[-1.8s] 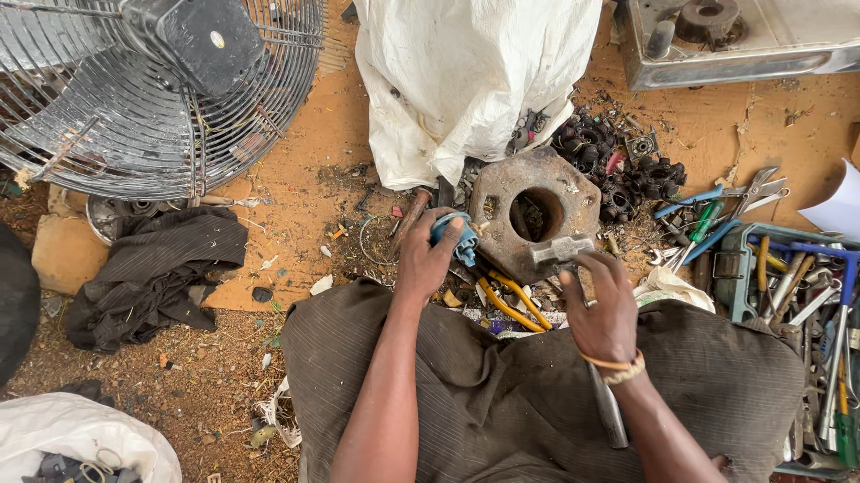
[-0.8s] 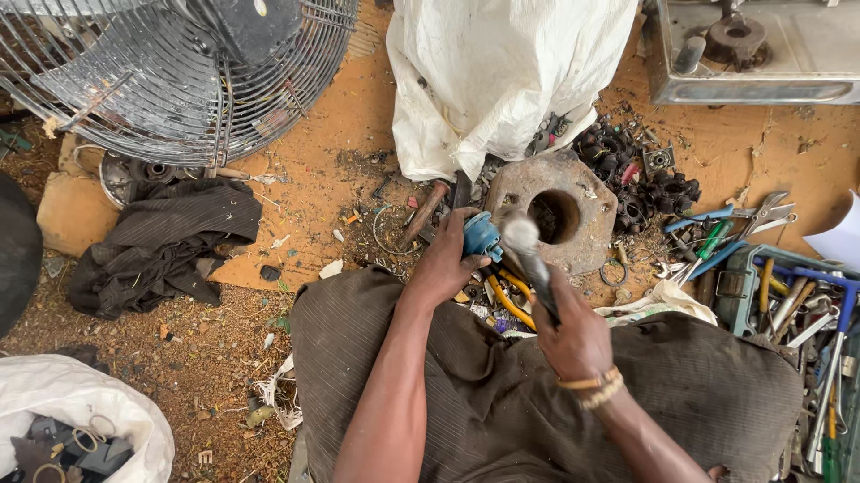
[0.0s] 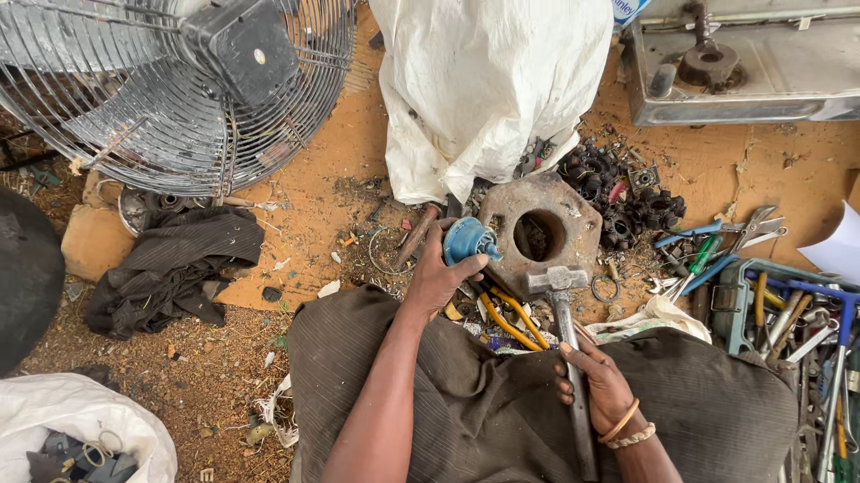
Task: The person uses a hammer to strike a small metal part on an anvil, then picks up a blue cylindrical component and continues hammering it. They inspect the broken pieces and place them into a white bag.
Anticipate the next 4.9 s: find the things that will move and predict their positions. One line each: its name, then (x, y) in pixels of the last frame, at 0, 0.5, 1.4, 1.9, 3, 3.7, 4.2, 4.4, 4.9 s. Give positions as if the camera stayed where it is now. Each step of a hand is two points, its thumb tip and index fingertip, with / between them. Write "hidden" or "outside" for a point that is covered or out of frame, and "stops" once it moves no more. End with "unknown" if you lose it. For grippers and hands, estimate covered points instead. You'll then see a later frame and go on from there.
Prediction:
steel hammer: (566, 329) (554, 330) (544, 329) (556, 327) (570, 316) (581, 292) (582, 281) (592, 271) (642, 272)
blue gas regulator: (469, 243) (457, 263) (479, 253) (488, 259) (505, 254) (514, 251) stops
left hand: (486, 259)/(464, 223) (442, 242)/(440, 229) (508, 269)/(461, 222) (495, 284)/(477, 230) (509, 289)/(496, 218) (523, 288)/(510, 215) stops
right hand: (568, 349)/(560, 328) (547, 340)/(539, 334) (535, 342)/(527, 328) (549, 342)/(541, 334) (570, 334)/(568, 320) (570, 324)/(598, 292) (576, 315)/(601, 284) (589, 314)/(614, 285) (623, 321)/(651, 285)

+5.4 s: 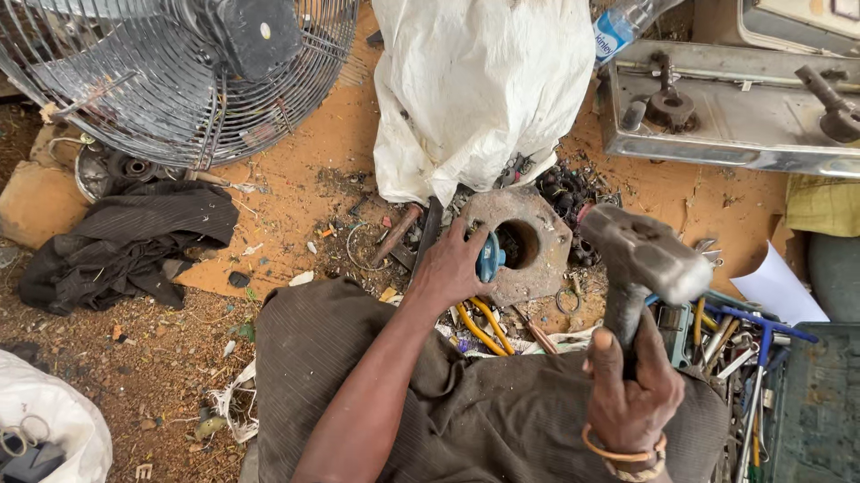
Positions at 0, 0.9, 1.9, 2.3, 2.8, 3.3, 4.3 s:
steel hammer: (628, 298) (591, 298) (528, 296) (543, 297) (526, 295) (539, 290) (565, 382)
blue gas regulator: (488, 258) (487, 257) (483, 258) (485, 257) (484, 256) (482, 256) (521, 308)
left hand: (493, 293)/(484, 225) (492, 295)/(484, 228) (489, 295)/(483, 229) (491, 296)/(481, 231) (491, 293)/(482, 231) (492, 294)/(480, 227) (509, 340)/(530, 260)
right hand: (596, 332)/(619, 302) (568, 334)/(595, 306) (535, 329)/(558, 302) (542, 330)/(567, 298) (536, 328)/(562, 300) (534, 326)/(561, 301) (532, 329)/(533, 296)

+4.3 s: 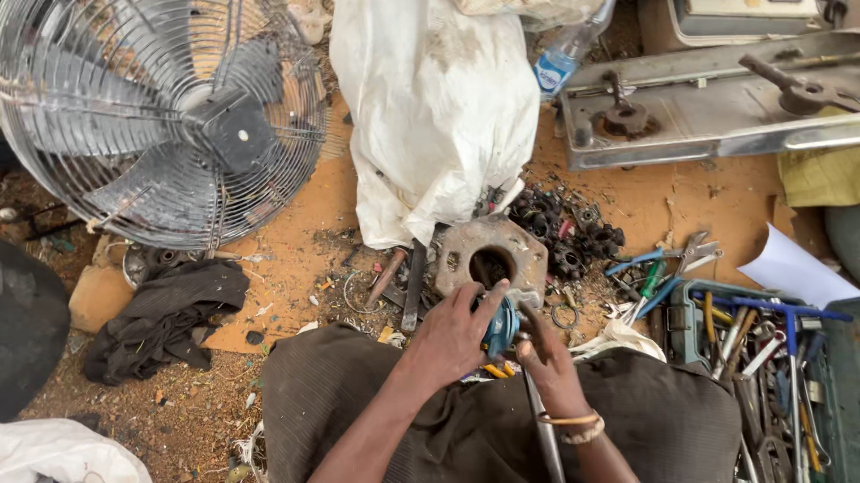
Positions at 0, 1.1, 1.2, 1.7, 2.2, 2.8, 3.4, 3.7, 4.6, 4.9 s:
steel hammer: (535, 389) (563, 369) (563, 369) (563, 369) (563, 369) (563, 369) (563, 369) (575, 366) (527, 357) (527, 357)
blue gas regulator: (501, 326) (539, 354) (537, 354) (522, 364) (546, 353) (526, 339) (460, 320) (416, 310) (391, 315) (393, 313)
left hand: (496, 359)/(501, 280) (577, 366)/(534, 345) (575, 367)/(534, 347) (552, 370)/(523, 336) (419, 325)/(459, 294) (528, 358)/(496, 315) (444, 307)/(456, 305) (404, 297)/(407, 271) (367, 294)/(400, 292) (368, 291)/(402, 289)
right hand: (520, 347)/(523, 315) (571, 334)/(526, 333) (565, 334)/(528, 333) (552, 341)/(514, 336) (587, 336)/(541, 325) (532, 297)/(505, 285) (514, 366)/(509, 328) (551, 452)/(564, 414) (754, 347)/(760, 339) (688, 321)/(693, 313)

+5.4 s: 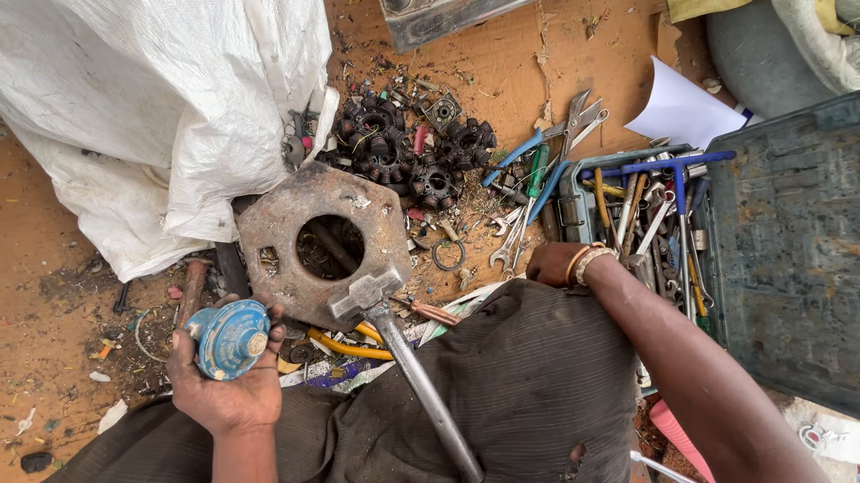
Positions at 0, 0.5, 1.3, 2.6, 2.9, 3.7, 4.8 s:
blue gas regulator: (231, 338) (223, 343) (229, 337) (260, 318) (243, 329) (248, 326) (283, 310)
orange-handled screwdriver: (427, 310) (427, 310) (427, 310) (339, 374) (337, 372) (321, 353) (324, 337)
left hand: (169, 333)/(232, 297) (158, 341)/(225, 302) (166, 335)/(228, 298) (233, 317)/(250, 289) (219, 328)/(236, 291) (190, 312)/(231, 296) (230, 287)/(258, 282)
right hand: (530, 282)/(529, 281) (526, 221)/(529, 227) (518, 225)/(528, 230) (347, 415)/(341, 380) (346, 406)/(337, 374) (326, 394)/(314, 360) (328, 362)/(313, 332)

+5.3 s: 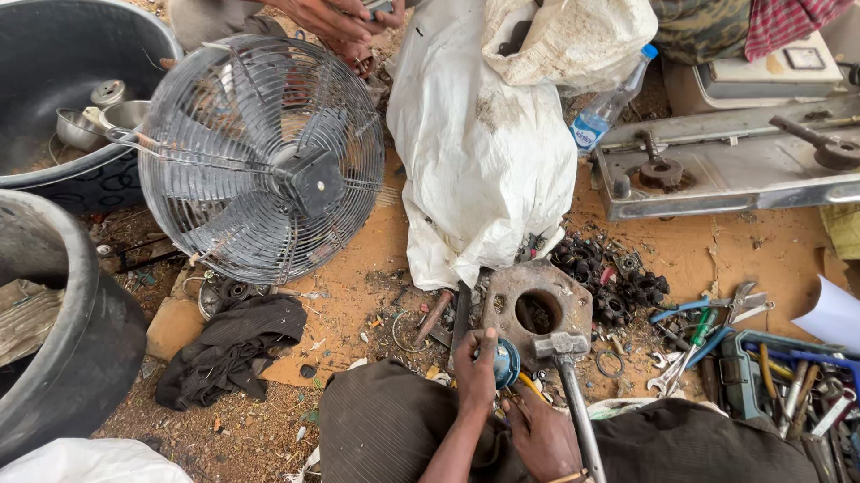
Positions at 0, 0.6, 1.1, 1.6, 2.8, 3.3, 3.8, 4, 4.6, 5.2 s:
blue gas regulator: (500, 362) (462, 369) (456, 373) (457, 374) (496, 349) (499, 348) (524, 341) (521, 337) (533, 342) (502, 349)
orange-handled screwdriver: (517, 393) (492, 423) (483, 427) (485, 428) (496, 407) (494, 403) (488, 400) (485, 398) (477, 394) (478, 401)
green-handled screwdriver: (699, 335) (699, 335) (699, 335) (696, 342) (462, 203) hidden hidden hidden hidden hidden
dark crumpled cloth: (231, 349) (231, 349) (231, 349) (231, 349) (231, 349) (231, 349) (231, 349) (251, 357) (246, 421) (273, 450)
left hand: (488, 329)/(498, 340) (443, 342)/(466, 344) (437, 345)/(465, 348) (438, 343)/(465, 347) (470, 322)/(491, 322) (473, 322)/(492, 323) (488, 315)/(496, 321) (494, 319)/(504, 324) (504, 320)/(520, 328) (473, 324)/(490, 323)
right hand: (506, 403)/(515, 381) (512, 437)/(530, 404) (662, 364)/(663, 360) (678, 369)/(694, 364) (488, 248)/(493, 208) (574, 224)/(517, 208) (296, 375)/(284, 330) (272, 356)/(266, 331) (278, 469)/(281, 445) (435, 370)/(455, 332)

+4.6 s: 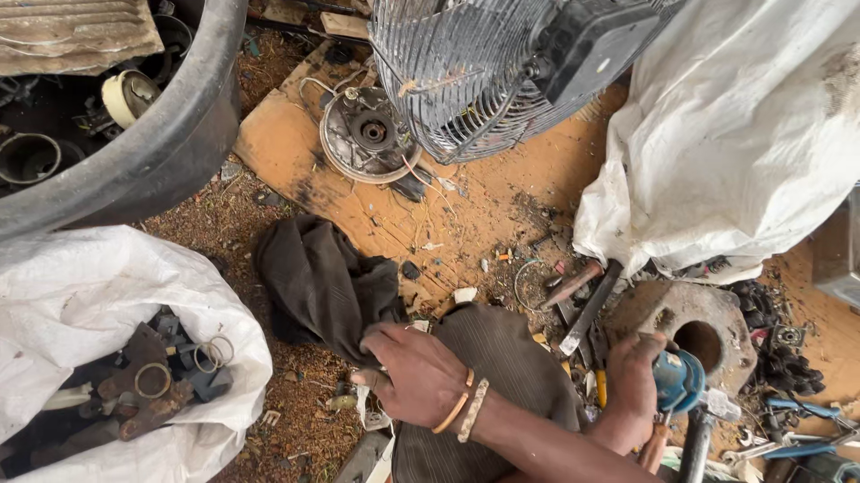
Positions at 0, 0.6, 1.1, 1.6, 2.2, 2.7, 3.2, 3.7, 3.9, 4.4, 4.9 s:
blue gas regulator: (677, 381) (629, 362) (636, 388) (616, 378) (636, 399) (629, 398) (649, 405) (661, 395) (627, 374) (613, 361) (665, 394)
orange-handled screwdriver: (654, 445) (672, 467) outside outside outside outside outside outside outside (589, 423) (735, 444)
dark crumpled cloth: (325, 288) (361, 349) stops
left hand: (655, 338)/(665, 355) (611, 319)/(627, 327) (618, 342)/(641, 361) (595, 328)/(617, 347) (635, 346)/(646, 370) (625, 341)/(633, 361) (652, 352)/(653, 366) (657, 358)/(665, 368) (619, 329)/(639, 345) (603, 315)/(608, 335) (662, 356)/(658, 353)
right hand: (366, 376)/(371, 348) (622, 395)/(669, 366) (666, 413)/(665, 377) (652, 408)/(657, 373) (649, 415)/(660, 378) (629, 426)/(671, 386) (636, 430)/(672, 381) (651, 411)/(670, 371) (626, 415)/(649, 368) (557, 415)/(570, 400) (656, 412)/(655, 391)

